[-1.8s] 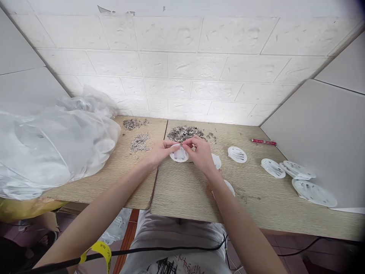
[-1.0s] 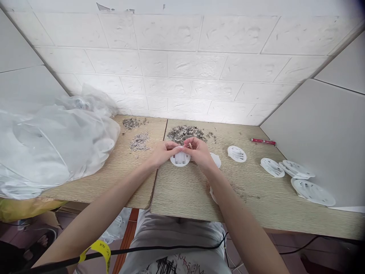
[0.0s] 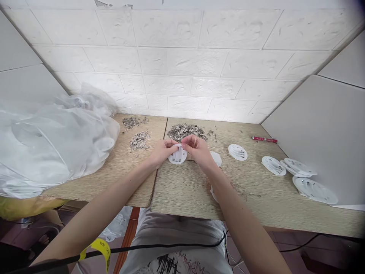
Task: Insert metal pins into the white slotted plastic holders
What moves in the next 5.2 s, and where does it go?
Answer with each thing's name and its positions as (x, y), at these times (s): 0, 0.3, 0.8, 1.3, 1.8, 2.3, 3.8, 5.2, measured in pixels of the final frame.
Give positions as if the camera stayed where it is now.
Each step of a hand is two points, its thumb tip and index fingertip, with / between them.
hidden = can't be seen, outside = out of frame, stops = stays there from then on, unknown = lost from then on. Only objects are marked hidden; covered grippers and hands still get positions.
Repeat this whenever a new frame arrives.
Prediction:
white slotted plastic holder: (177, 154) (176, 155) (187, 144) (176, 138) (177, 142) (178, 144) (173, 141) (175, 144)
left hand: (183, 148)/(181, 148) (183, 149)/(179, 149) (185, 145)/(188, 137) (172, 129)/(177, 133) (176, 133)/(180, 143) (178, 135)/(180, 146) (173, 130)/(177, 138) (174, 132)/(174, 145)
right hand: (181, 143)/(182, 143) (180, 145)/(180, 145) (194, 135)/(193, 135) (192, 129)/(190, 132) (184, 146)/(181, 151) (183, 148)/(180, 151) (184, 148)/(180, 153) (182, 148)/(181, 156)

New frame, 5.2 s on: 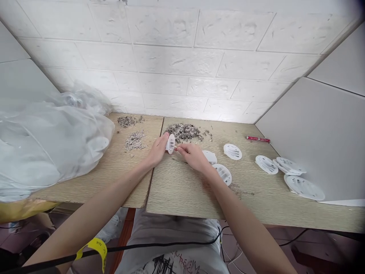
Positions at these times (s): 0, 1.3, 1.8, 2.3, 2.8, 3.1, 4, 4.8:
thin wooden stick: (178, 148) (178, 150) (177, 150) (178, 151) hidden hidden (192, 134) (180, 144)
left hand: (170, 131)/(170, 144) (170, 132)/(173, 148) (170, 134)/(171, 146) (170, 135)/(171, 146) (168, 140)/(171, 146) (168, 139)/(171, 147) (175, 138)/(171, 137) (173, 144)/(173, 144)
right hand: (178, 148)/(177, 156) (177, 149)/(175, 157) (177, 150)/(174, 155) (178, 150)/(174, 156) (176, 151)/(176, 158) (176, 149)/(179, 158) (190, 134)/(186, 137) (179, 143)/(176, 144)

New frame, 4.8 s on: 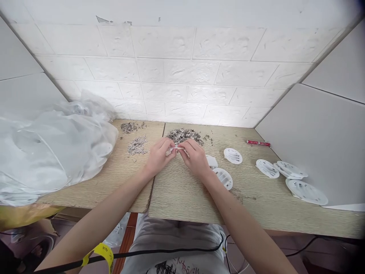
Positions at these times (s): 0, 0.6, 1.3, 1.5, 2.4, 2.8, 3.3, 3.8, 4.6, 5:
white slotted plastic holder: (171, 151) (176, 169) (177, 170) (176, 171) (175, 159) (173, 156) (172, 152) (167, 148) (180, 155) (180, 155)
thin wooden stick: (181, 148) (184, 156) (184, 155) (184, 156) (186, 149) (185, 147) (190, 149) (193, 154) hidden hidden
left hand: (175, 148)/(175, 149) (178, 163)/(177, 165) (178, 166)/(177, 167) (177, 167)/(175, 166) (182, 153)/(179, 158) (180, 149)/(177, 154) (177, 146)/(177, 146) (172, 143)/(172, 145) (145, 140)/(147, 138) (143, 141)/(144, 142)
right hand: (180, 148)/(177, 149) (180, 162)/(185, 165) (182, 165)/(187, 166) (182, 165)/(188, 165) (179, 151)/(183, 154) (179, 148)/(180, 152) (187, 141)/(186, 149) (204, 146)/(204, 145) (184, 149)/(183, 149) (184, 150)/(182, 148)

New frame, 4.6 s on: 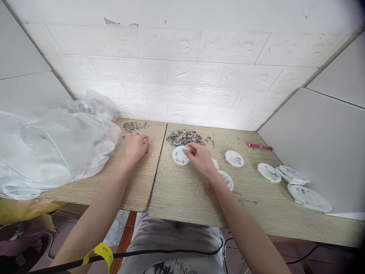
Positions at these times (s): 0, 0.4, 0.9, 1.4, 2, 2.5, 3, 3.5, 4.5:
white slotted plastic holder: (181, 155) (181, 156) (181, 157) (181, 157) (177, 163) (177, 163) (177, 163) (177, 163) (172, 158)
left hand: (146, 140)/(148, 138) (145, 140)/(146, 141) (145, 139)/(146, 143) (148, 134)/(148, 135) (149, 137)/(148, 138) (144, 137)/(148, 133) (178, 152)/(177, 141) (178, 150)/(174, 138) (176, 152)/(174, 151)
right hand: (186, 150)/(184, 149) (186, 151)/(184, 149) (185, 152)/(183, 150) (184, 153)/(182, 152) (180, 157)/(179, 158) (181, 155)/(179, 156) (178, 151)/(174, 151) (181, 150)/(176, 151) (182, 151)/(180, 153)

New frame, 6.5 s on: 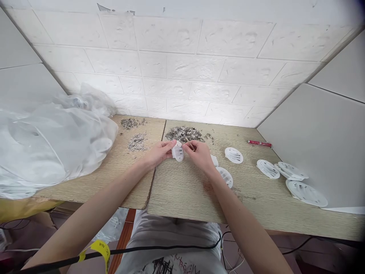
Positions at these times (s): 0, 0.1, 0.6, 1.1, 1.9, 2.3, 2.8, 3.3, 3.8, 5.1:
white slotted plastic holder: (177, 151) (178, 152) (178, 151) (178, 153) (174, 147) (171, 147) (171, 147) (171, 147) (171, 147) (173, 150)
left hand: (177, 140)/(182, 147) (178, 140)/(182, 147) (178, 140)/(183, 146) (179, 144)/(182, 151) (171, 135)/(177, 139) (169, 134)/(174, 140) (169, 135)/(174, 140) (168, 134)/(173, 140) (168, 135)/(173, 140) (173, 137)/(177, 145)

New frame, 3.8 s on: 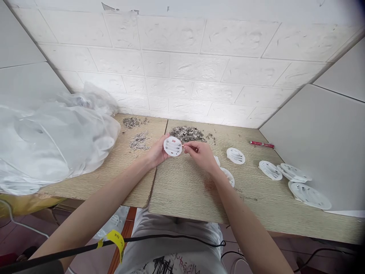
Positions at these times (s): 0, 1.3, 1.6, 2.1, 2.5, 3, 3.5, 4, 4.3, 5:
white slotted plastic holder: (173, 146) (175, 150) (175, 150) (176, 149) (177, 149) (178, 151) (178, 150) stops
left hand: (170, 134)/(175, 140) (175, 136)/(178, 144) (178, 137)/(180, 148) (177, 135)/(179, 145) (178, 136)/(180, 145) (181, 139)/(182, 150) (179, 138)/(182, 147) (177, 136)/(180, 143) (177, 135)/(182, 143) (181, 147)/(180, 141)

